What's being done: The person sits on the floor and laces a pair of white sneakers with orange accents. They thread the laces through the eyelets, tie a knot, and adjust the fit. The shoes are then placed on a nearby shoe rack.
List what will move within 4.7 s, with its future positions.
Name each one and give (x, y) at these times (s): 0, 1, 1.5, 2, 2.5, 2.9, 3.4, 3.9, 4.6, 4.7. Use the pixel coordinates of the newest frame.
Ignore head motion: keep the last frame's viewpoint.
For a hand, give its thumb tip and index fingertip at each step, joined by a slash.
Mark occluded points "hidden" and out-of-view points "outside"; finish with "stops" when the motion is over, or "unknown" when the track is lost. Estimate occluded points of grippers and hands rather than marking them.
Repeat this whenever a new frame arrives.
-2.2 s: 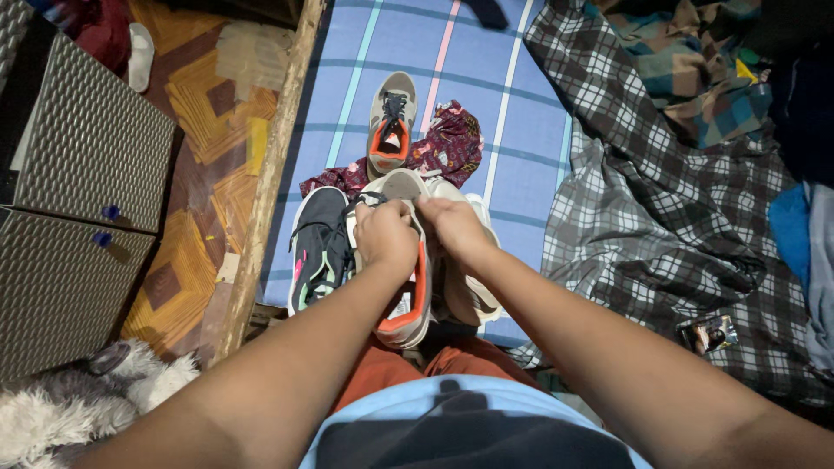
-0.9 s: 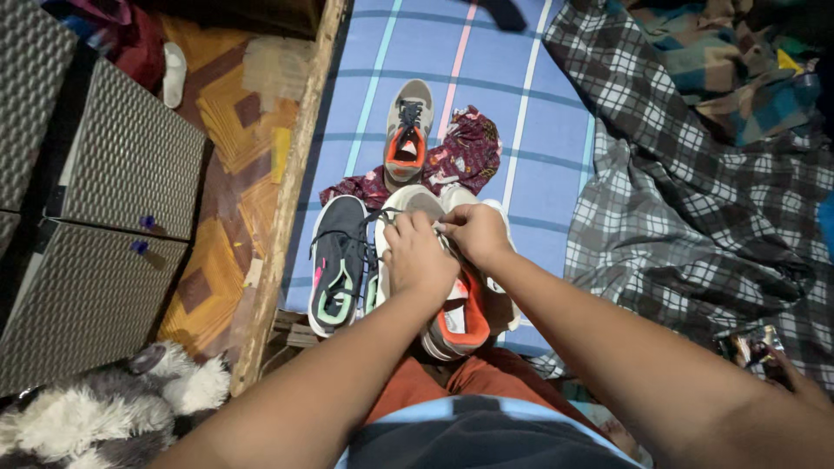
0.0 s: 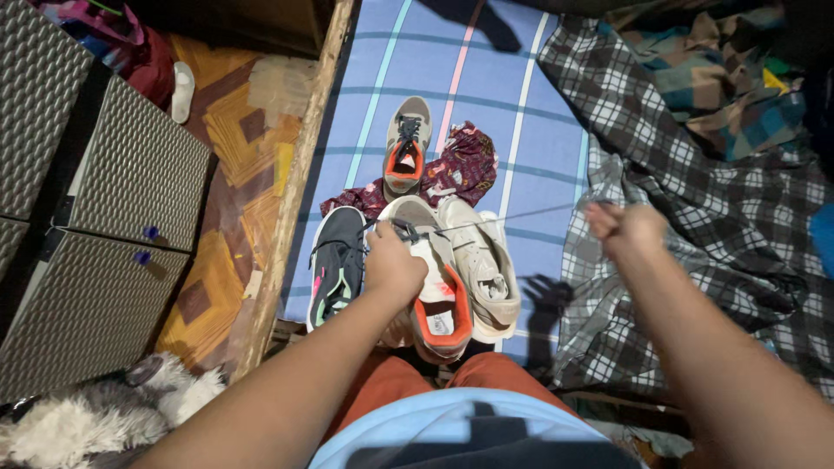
dark shoelace: (476, 223) (452, 235) (439, 238) (430, 241) (434, 237) (448, 234) (461, 226) (435, 237) (433, 206) (441, 207)
left hand: (413, 262)/(388, 232) (399, 262)/(375, 224) (413, 268)/(402, 237) (406, 240)/(393, 230) (403, 237)/(390, 240) (455, 245)/(399, 227) (419, 227)/(390, 233) outside/(208, 37) outside outside
right hand: (629, 211)/(605, 207) (524, 247)/(520, 240) (456, 246)/(450, 224) (443, 241)/(446, 239) (461, 231)/(465, 231) (469, 220)/(463, 229) (494, 212)/(506, 231) (795, 4)/(777, 68) outside outside

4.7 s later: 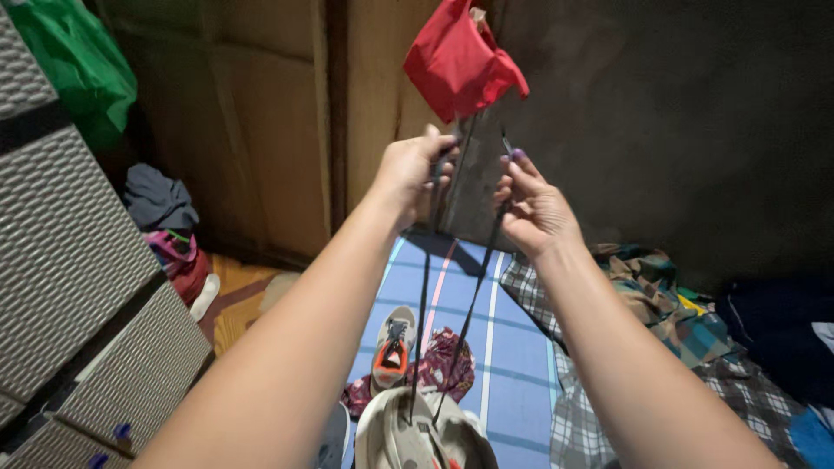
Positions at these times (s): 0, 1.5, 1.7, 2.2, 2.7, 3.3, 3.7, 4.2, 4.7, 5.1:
grey sneaker with orange lining: (417, 438) (417, 438) (417, 438) (423, 438) (423, 435) (424, 433) (416, 422) (415, 430) (413, 404) (415, 386)
dark shoelace: (433, 358) (412, 388) (421, 392) (416, 402) (407, 400) (407, 398) (403, 393) (337, 410) (366, 388) (411, 350)
left hand: (439, 131)/(455, 142) (356, 386)/(345, 387) (414, 398)/(385, 396) (414, 416)/(406, 418) (402, 418)/(401, 415) (401, 404)/(398, 412) (360, 387)/(362, 382) (175, 353)/(179, 357) (192, 419)/(122, 423) (390, 366)/(400, 350)
right hand: (517, 163)/(520, 154) (458, 379)/(458, 381) (441, 394)/(446, 400) (424, 411)/(427, 416) (414, 407)/(418, 413) (410, 406)/(413, 412) (452, 424)/(465, 406) (441, 422)/(444, 425) (441, 404)/(439, 393) (437, 383)/(436, 375)

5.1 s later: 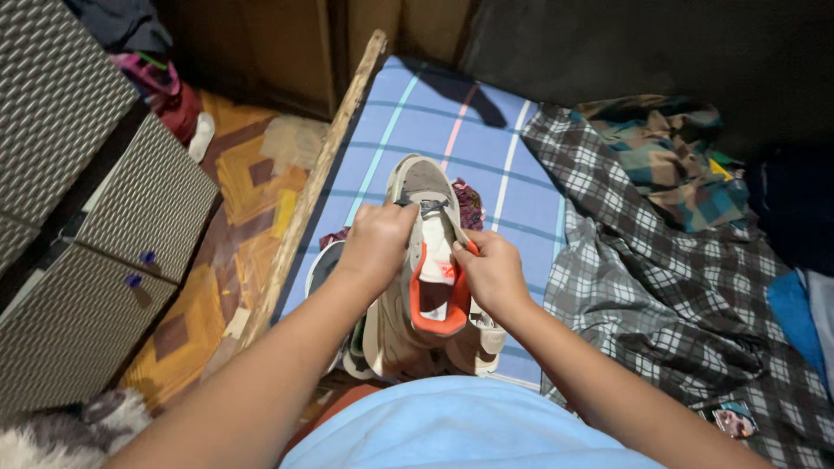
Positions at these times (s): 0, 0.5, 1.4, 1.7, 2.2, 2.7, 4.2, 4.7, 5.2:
grey sneaker with orange lining: (433, 248) (446, 243) (451, 248) (448, 251) (451, 253) (447, 265) (454, 250) (453, 247) (454, 262)
dark shoelace: (426, 208) (429, 202) (434, 210) (432, 214) (438, 215) (434, 230) (442, 217) (445, 211) (440, 229)
left hand: (403, 226)/(414, 209) (406, 211)/(412, 218) (410, 224)/(415, 231) (411, 221)/(401, 229) (417, 221)/(411, 221) (417, 223)/(402, 222) (417, 222)/(424, 231) (431, 216)/(419, 221) (414, 232)/(399, 219)
right hand: (455, 244)/(453, 236) (480, 243)/(477, 223) (487, 247)/(483, 239) (482, 251)/(478, 245) (483, 249)/(480, 243) (478, 260)/(474, 251) (492, 244)/(489, 232) (486, 244)/(483, 231) (488, 256)/(484, 242)

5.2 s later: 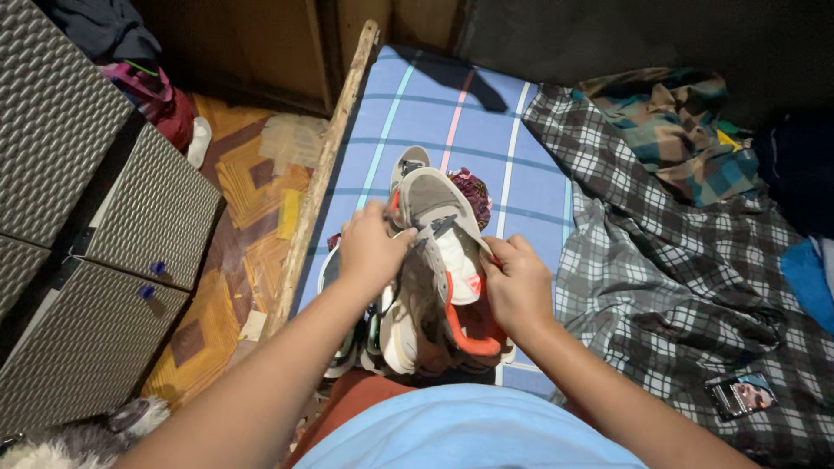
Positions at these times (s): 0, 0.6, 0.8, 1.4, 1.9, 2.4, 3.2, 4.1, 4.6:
grey sneaker with orange lining: (451, 263) (449, 269) (461, 278) (507, 256) (417, 291) (427, 291) (420, 302) (419, 299) (407, 295)
dark shoelace: (437, 228) (416, 236) (390, 238) (348, 222) (390, 263) (420, 251) (423, 260) (424, 254) (440, 264)
left hand: (410, 233)/(395, 219) (382, 220)/(384, 241) (286, 216)/(287, 233) (71, 242)/(81, 255) (371, 240)/(366, 229) (413, 254)/(404, 241) (419, 261)/(391, 242) (425, 260)/(408, 250) (397, 276)/(364, 248)
right hand: (486, 254)/(481, 240) (481, 261)/(478, 250) (493, 266)/(491, 259) (535, 242)/(541, 238) (438, 283)/(439, 279) (436, 262)/(433, 253) (436, 271)/(430, 266) (438, 261)/(430, 263) (543, 242)/(532, 242)

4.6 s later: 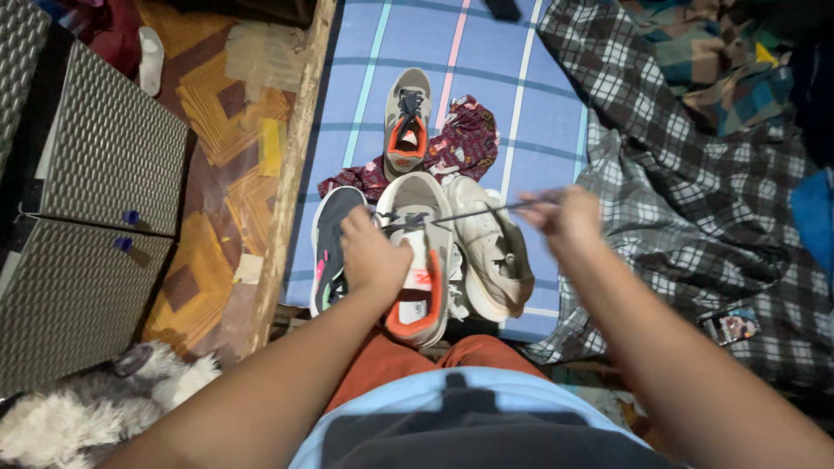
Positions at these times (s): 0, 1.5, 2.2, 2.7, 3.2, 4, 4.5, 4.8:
grey sneaker with orange lining: (417, 261) (389, 274) (399, 281) (406, 276) (400, 271) (399, 289) stops
dark shoelace: (450, 219) (405, 231) (410, 234) (416, 230) (480, 204) (411, 238) (415, 219) (401, 248)
left hand: (404, 240)/(366, 210) (363, 253)/(359, 252) (381, 261)/(372, 256) (399, 252)/(380, 235) (392, 214)/(378, 236) (363, 188)/(347, 179) (394, 208)/(400, 222) (410, 212)/(402, 236)
right hand: (565, 193)/(553, 193) (442, 253)/(435, 229) (442, 229)/(443, 231) (438, 255)/(442, 272) (681, 37)/(671, 97) (429, 210)/(432, 203) (451, 212)/(445, 217) (404, 239)/(403, 234)

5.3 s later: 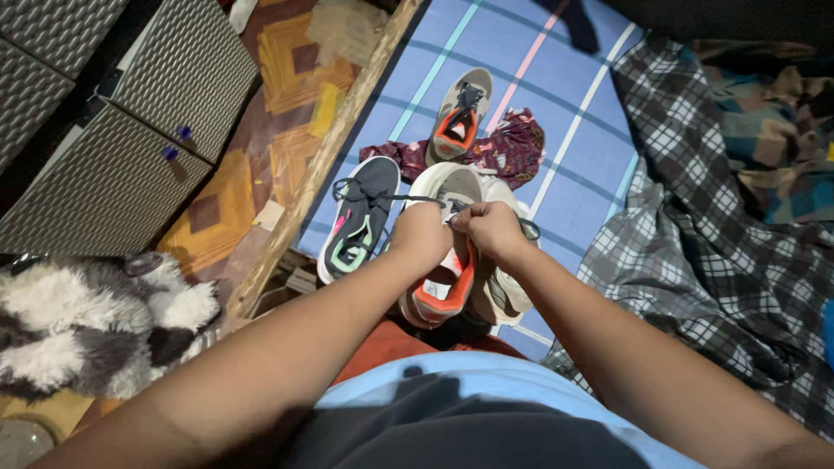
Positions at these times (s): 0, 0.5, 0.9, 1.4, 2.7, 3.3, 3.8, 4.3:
grey sneaker with orange lining: (446, 254) (435, 244) (446, 249) (459, 253) (428, 245) (434, 246) stops
dark shoelace: (430, 202) (419, 195) (383, 192) (326, 187) (436, 203) (437, 208) (442, 207) (424, 205)
left hand: (442, 226)/(437, 224) (433, 209)/(428, 215) (444, 197)/(433, 198) (415, 124)/(403, 135) (423, 206)/(426, 199) (410, 216)/(407, 224) (423, 202)/(414, 212) (412, 217)/(410, 234)
right hand: (458, 219)/(458, 228) (440, 209)/(437, 213) (451, 223)/(442, 213) (457, 231)/(478, 182) (451, 243)/(458, 204) (460, 248)/(468, 208) (463, 247)/(447, 207) (464, 245)/(453, 210)

